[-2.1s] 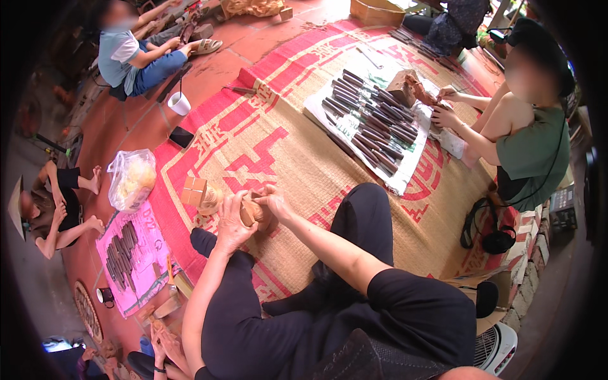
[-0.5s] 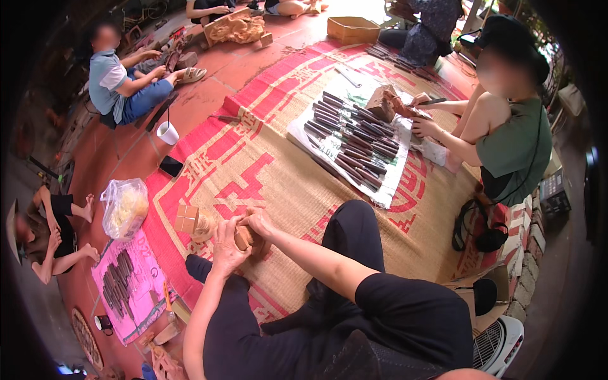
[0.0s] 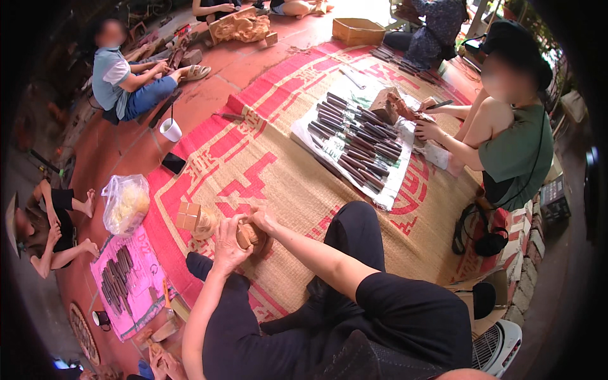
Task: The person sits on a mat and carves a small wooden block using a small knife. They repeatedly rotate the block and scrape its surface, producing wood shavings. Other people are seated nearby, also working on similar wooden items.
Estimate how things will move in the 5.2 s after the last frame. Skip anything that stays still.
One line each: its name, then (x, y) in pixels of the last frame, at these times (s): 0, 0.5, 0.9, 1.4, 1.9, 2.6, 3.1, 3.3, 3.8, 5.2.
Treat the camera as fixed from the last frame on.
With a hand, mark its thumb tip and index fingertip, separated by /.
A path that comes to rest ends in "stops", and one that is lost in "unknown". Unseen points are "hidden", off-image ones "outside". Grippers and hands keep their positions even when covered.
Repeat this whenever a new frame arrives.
small carving knife: (245, 218) (247, 217) (248, 217) (247, 218) (251, 217) (257, 216) (255, 216) (245, 220) (244, 222) (259, 221)
right hand: (244, 221)/(251, 220) (246, 220)/(253, 219) (247, 220)/(255, 218) (247, 221)/(255, 219) (251, 218)/(260, 219) (257, 221)/(257, 218) (254, 219)/(258, 218) (242, 222)/(244, 219) (242, 227)/(242, 223) (258, 225)/(263, 225)

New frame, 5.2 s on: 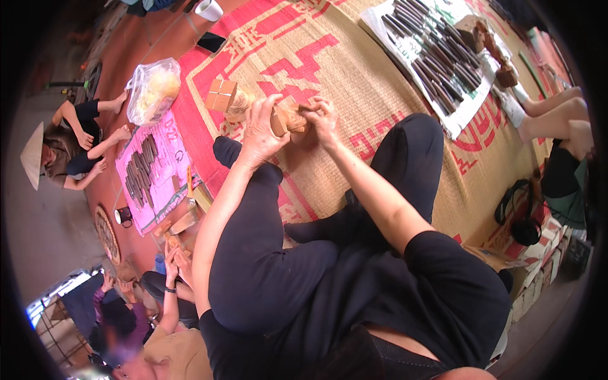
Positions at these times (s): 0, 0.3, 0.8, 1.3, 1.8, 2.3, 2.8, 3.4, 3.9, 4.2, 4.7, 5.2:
small carving knife: (305, 108) (294, 116) (312, 115) (302, 118) (292, 122) (305, 110) (300, 108) (298, 108) (305, 105) (291, 104) (296, 100) (294, 98)
right hand: (303, 113)/(309, 113) (291, 121)/(294, 115) (307, 117)/(315, 117) (298, 123)/(304, 115) (291, 126)/(291, 116) (305, 114)/(308, 110) (299, 113)/(305, 111) (296, 113)/(301, 110) (302, 109)/(309, 108) (290, 107)/(294, 104) (296, 104)/(291, 98) (292, 102)/(286, 102)

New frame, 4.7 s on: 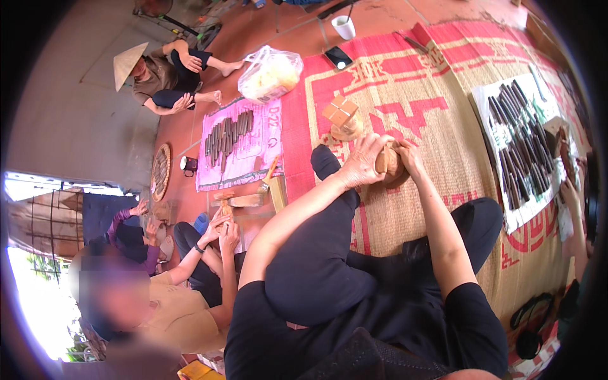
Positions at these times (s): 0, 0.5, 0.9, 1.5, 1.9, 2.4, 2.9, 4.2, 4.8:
small carving knife: (396, 144) (397, 142) (400, 148) (408, 153) (408, 154) (402, 157) (401, 162) (403, 163) (403, 168)
right hand: (396, 148)/(393, 141) (394, 145)/(388, 142) (396, 146)/(390, 142) (411, 151)/(403, 144) (410, 154)/(405, 147) (402, 159)/(399, 148) (404, 173)/(405, 156) (405, 164)/(407, 164) (400, 170)/(404, 169)

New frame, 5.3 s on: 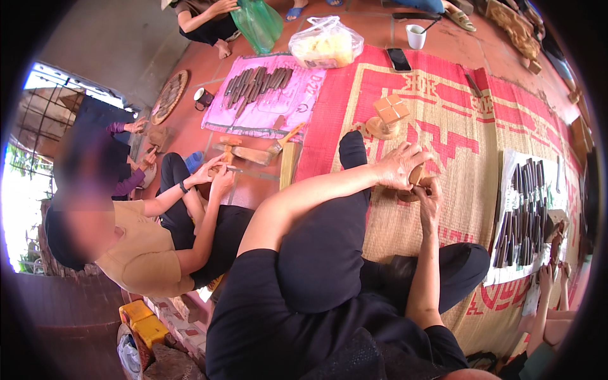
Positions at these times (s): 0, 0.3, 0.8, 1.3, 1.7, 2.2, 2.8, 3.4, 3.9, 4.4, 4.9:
left hand: (410, 185)/(431, 158) (410, 187)/(432, 158) (411, 186)/(433, 159) (417, 187)/(434, 159) (423, 188)/(440, 158) (424, 187)/(440, 156) (425, 188)/(439, 158) (418, 188)/(438, 158) stops
right hand: (416, 187)/(422, 188) (418, 191)/(423, 192) (420, 191)/(426, 193) (420, 189)/(426, 190) (426, 188)/(430, 191) (426, 187)/(430, 191) (424, 185)/(428, 186) (423, 185)/(426, 187) (425, 191)/(428, 191) (427, 186)/(431, 187) (428, 178)/(431, 184)

